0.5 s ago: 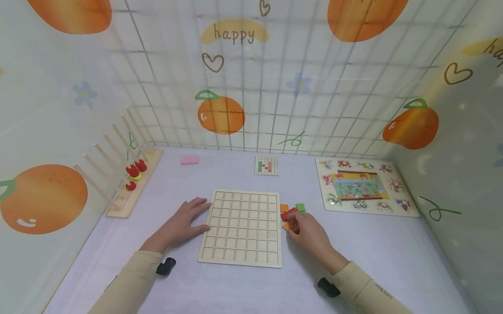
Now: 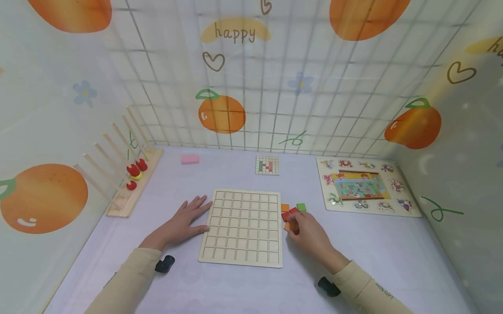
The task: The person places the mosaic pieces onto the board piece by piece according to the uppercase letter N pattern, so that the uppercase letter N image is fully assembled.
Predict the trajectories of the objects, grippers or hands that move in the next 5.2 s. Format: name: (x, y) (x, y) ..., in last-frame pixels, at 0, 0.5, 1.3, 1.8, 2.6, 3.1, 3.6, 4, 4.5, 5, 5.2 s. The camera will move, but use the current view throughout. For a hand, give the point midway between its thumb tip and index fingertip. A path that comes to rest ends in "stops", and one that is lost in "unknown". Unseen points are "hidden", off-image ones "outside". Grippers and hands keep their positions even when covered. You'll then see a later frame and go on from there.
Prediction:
orange square tile: (288, 226) (288, 226) (280, 214) (264, 212) (253, 215) stops
right hand: (287, 228) (286, 227) (278, 213) (263, 210) (252, 214) (252, 216) (252, 214) (254, 214) (259, 216) (272, 218) (279, 219)

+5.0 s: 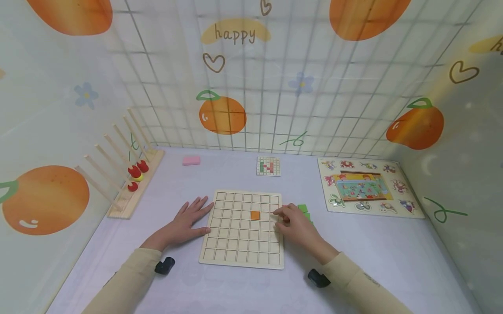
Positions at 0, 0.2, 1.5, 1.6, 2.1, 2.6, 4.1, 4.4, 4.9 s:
orange square tile: hidden hidden (299, 223) (299, 223) (298, 223) (297, 222) (266, 222) (259, 224) (253, 225)
right hand: (273, 219) (280, 220) (296, 224) (296, 224) (294, 225) (295, 222) (264, 222) (257, 223) (252, 225)

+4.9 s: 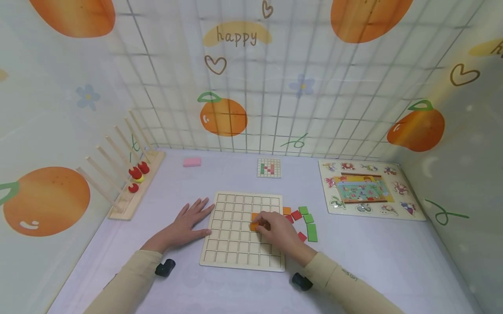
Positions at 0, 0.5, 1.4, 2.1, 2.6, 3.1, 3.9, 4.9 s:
right hand: (252, 226) (254, 227) (253, 229) (262, 227) (276, 221) (284, 212) stops

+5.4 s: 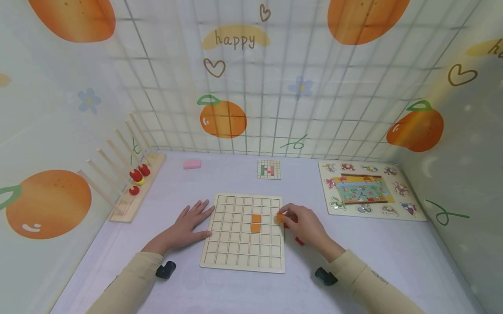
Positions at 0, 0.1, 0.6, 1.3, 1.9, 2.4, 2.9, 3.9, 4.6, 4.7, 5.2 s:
orange square tile: (280, 218) (278, 220) (262, 232) (253, 238) stops
right hand: (279, 217) (276, 219) (262, 231) (252, 238) (253, 239) (253, 241) (256, 240) (292, 238) stops

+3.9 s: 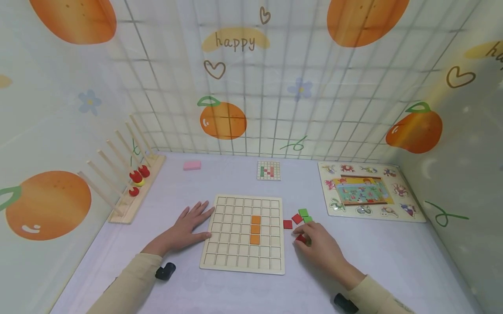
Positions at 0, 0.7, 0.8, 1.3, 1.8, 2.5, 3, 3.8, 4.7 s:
red square tile: (301, 239) (299, 238) (299, 238) (298, 239) (292, 238) (271, 243) (256, 250) stops
right hand: (292, 239) (295, 238) (294, 239) (293, 241) (289, 238) (268, 243) (254, 250) stops

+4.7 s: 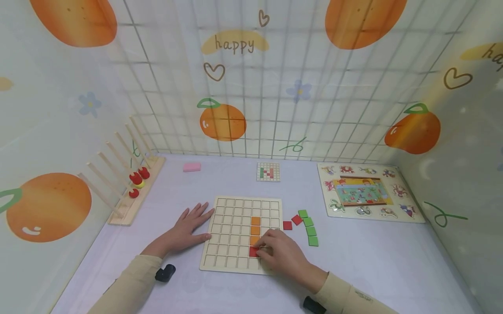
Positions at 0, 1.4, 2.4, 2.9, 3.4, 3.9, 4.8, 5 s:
red square tile: (288, 225) (287, 225) (288, 226) (275, 225) (256, 232) (246, 239) stops
right hand: (255, 250) (285, 225) (285, 226) (273, 225) (254, 231) (244, 238) stops

